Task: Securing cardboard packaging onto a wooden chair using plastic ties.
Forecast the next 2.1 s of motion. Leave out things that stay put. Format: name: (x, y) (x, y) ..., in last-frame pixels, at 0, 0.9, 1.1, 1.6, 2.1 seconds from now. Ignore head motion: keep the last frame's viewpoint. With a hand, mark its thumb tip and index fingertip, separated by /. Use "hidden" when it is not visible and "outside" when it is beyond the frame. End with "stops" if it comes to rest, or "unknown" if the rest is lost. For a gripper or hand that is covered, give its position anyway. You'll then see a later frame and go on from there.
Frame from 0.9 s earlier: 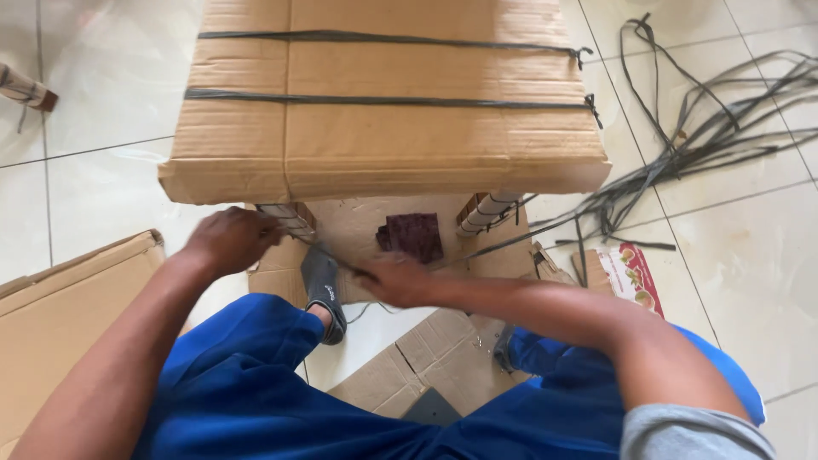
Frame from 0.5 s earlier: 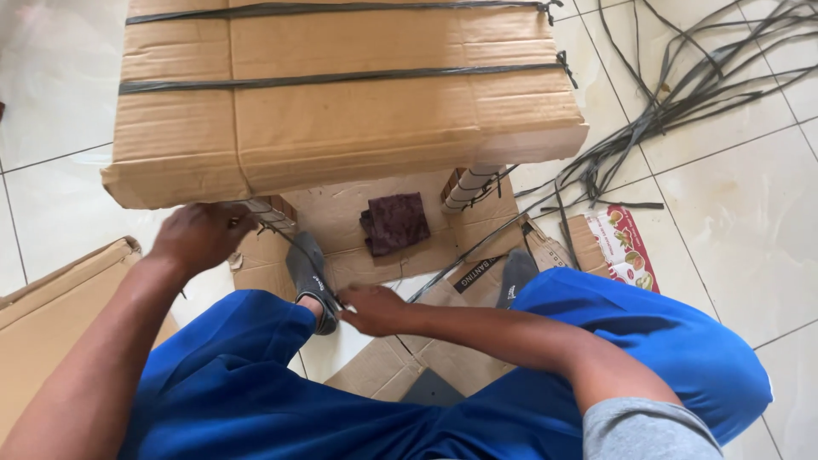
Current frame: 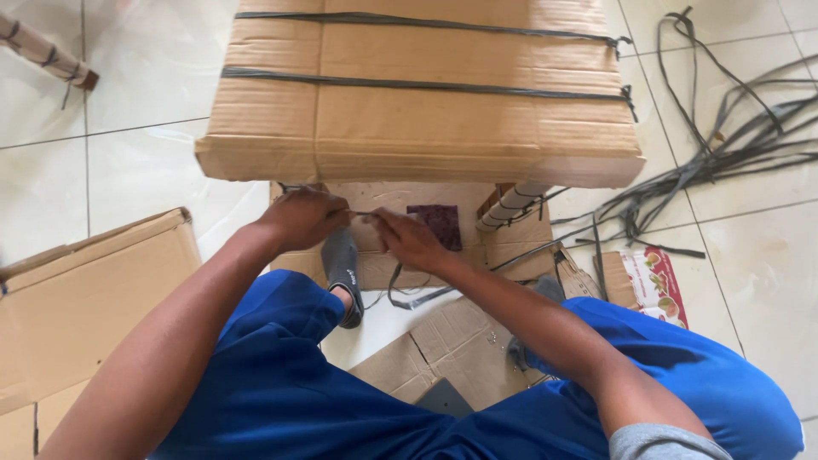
long black plastic tie: (363, 213) (334, 224) (341, 210) (330, 205) (387, 236)
left hand: (348, 218)/(343, 221) (255, 172)/(256, 180) (237, 148)/(233, 152) (253, 108)/(266, 107) (228, 129)/(234, 130)
right hand: (376, 226)/(370, 220) (338, 169)/(332, 156) (328, 158)/(323, 144) (315, 151)/(315, 137) (342, 167)/(338, 158)

